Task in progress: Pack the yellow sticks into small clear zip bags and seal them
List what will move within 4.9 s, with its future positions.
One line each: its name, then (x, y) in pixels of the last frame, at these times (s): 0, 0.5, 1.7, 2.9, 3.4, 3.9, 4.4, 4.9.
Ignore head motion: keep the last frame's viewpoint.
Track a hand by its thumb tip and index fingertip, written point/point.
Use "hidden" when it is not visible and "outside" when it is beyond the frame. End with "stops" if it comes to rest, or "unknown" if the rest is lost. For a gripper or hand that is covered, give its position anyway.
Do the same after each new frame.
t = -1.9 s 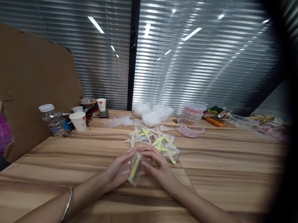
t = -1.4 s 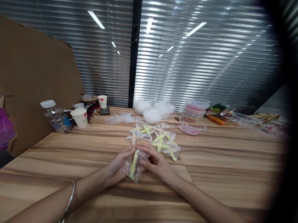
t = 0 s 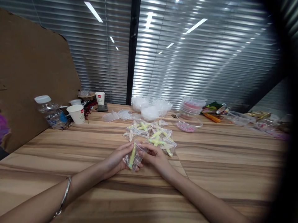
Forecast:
small clear zip bag: (134, 157) (133, 158) (138, 156) (143, 159) (143, 158) (144, 159) (143, 160) (137, 152)
yellow stick: (132, 157) (132, 157) (138, 157) (145, 160) (144, 159) (144, 161) (143, 162) (136, 154)
pale cream stick: hidden (142, 150) (141, 146) (236, 155) hidden hidden hidden (146, 143)
left hand: (135, 145)/(142, 144) (135, 145)/(143, 144) (137, 148)/(138, 145) (139, 163)/(132, 157) (140, 160)/(133, 156) (140, 161)/(134, 156) (138, 159)/(137, 149) (135, 148)/(134, 142)
right hand: (140, 153)/(136, 148) (140, 153)/(136, 147) (142, 149)/(142, 142) (165, 131)/(161, 130) unknown

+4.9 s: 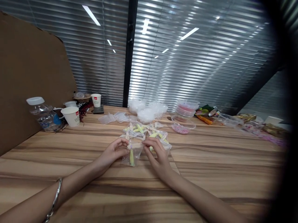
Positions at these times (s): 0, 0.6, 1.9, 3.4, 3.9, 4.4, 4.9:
small clear zip bag: (133, 154) (130, 152) (128, 145) stops
yellow stick: (132, 157) (126, 153) (125, 146) (128, 147) stops
left hand: (131, 150)/(130, 144) (128, 145)/(130, 140) (126, 144)/(127, 136) (129, 148)/(131, 139) (129, 147)/(130, 138) stops
right hand: (147, 148)/(142, 144) (146, 148)/(141, 145) (153, 143)/(149, 141) (150, 146)/(143, 145) (148, 148)/(143, 147) stops

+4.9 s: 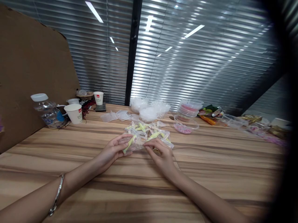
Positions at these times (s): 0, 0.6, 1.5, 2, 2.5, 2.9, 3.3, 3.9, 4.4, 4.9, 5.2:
yellow stick: (129, 144) (131, 145) (130, 148) (131, 146) (131, 147) (132, 144) (133, 144) (134, 144) (134, 147) (135, 147) (133, 145)
left hand: (129, 144)/(132, 136) (131, 145)/(133, 138) (132, 148)/(133, 140) (132, 152)/(130, 141) (132, 151)/(131, 149) (131, 149)/(129, 149) (132, 148)/(132, 148) (131, 147)/(130, 145) (132, 151)/(133, 144) (133, 150)/(134, 144) (133, 149)/(133, 141)
right hand: (148, 147)/(144, 147) (145, 148)/(140, 147) (144, 149)/(141, 147) (145, 149)/(142, 148) (144, 148)/(141, 147) (142, 151)/(138, 149) (143, 149)/(140, 150) (145, 146)/(144, 147) (143, 148)/(142, 148) (145, 146)/(143, 147) (144, 147)/(143, 144)

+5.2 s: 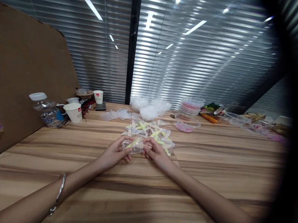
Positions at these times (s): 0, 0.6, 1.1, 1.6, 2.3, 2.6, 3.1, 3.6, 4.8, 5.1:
yellow stick: (133, 144) (133, 145) (133, 147) (134, 148) (130, 150) (127, 149) (126, 144) (126, 144) (128, 143) (129, 144)
pale cream stick: (143, 145) (142, 146) (141, 146) (141, 147) (141, 148) (139, 147) (138, 145) (137, 145) (137, 145) (137, 148)
left hand: (133, 149)/(133, 140) (133, 150)/(134, 142) (134, 152)/(135, 144) (133, 153)/(136, 145) (132, 153)/(137, 142) (133, 151)/(135, 139) (132, 143)/(130, 130) (132, 144)/(128, 128) (131, 144)/(126, 127) (131, 145)/(129, 131)
right hand: (144, 146)/(144, 143) (145, 145)/(144, 150) (145, 144)/(145, 150) (144, 147)/(143, 149) (143, 147)/(143, 147) (143, 147)/(144, 148) (144, 148)/(141, 145) (142, 150)/(141, 145) (142, 150)/(139, 145) (141, 151)/(136, 153)

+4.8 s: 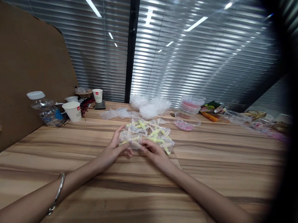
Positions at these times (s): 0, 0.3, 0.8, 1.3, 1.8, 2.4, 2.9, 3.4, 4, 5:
small clear zip bag: (130, 141) (131, 143) (132, 147) (132, 148) (132, 145) (133, 144) (134, 147) (132, 145) (130, 146) (132, 151)
yellow stick: (127, 142) (128, 143) (131, 145) (131, 144) (133, 142) (135, 141) (136, 142) (132, 144) (130, 144) (132, 147)
pale cream stick: (136, 144) (136, 146) (134, 149) (134, 150) (135, 145) (136, 144) (135, 144) (135, 144) (134, 146) (135, 150)
left hand: (130, 142)/(126, 126) (131, 144)/(129, 129) (132, 148)/(132, 135) (131, 147)/(131, 137) (131, 147)/(133, 145) (134, 146)/(134, 139) (133, 147)/(136, 141) (131, 141)/(136, 141) (130, 140)/(133, 140) (132, 144)/(135, 149)
right hand: (141, 148)/(139, 144) (140, 150)/(136, 152) (142, 150)/(140, 156) (142, 153)/(134, 154) (143, 149)/(139, 148) (145, 144)/(147, 148) (145, 147)/(144, 148) (143, 149)/(140, 148) (141, 152)/(138, 149) (141, 152)/(137, 159)

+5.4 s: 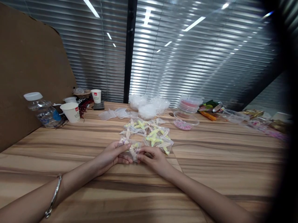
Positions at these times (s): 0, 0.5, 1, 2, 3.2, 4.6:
small clear zip bag: (131, 152) (132, 152) (133, 153) (135, 156) (136, 151) (134, 144)
yellow stick: (133, 147) (133, 149) (131, 151) (134, 153) (136, 148) (131, 145)
pale cream stick: (132, 152) (131, 152) (131, 153) (132, 155) (133, 149) (134, 145)
left hand: (131, 145)/(135, 148) (131, 146)/(134, 149) (133, 152)/(135, 151) (135, 156)/(139, 152) (133, 147)/(136, 150) (123, 137)/(125, 135)
right hand: (137, 156)/(135, 157) (137, 157)/(141, 156) (137, 162)/(137, 148) (140, 168)/(133, 151) (139, 159)/(134, 154) (142, 149)/(140, 147)

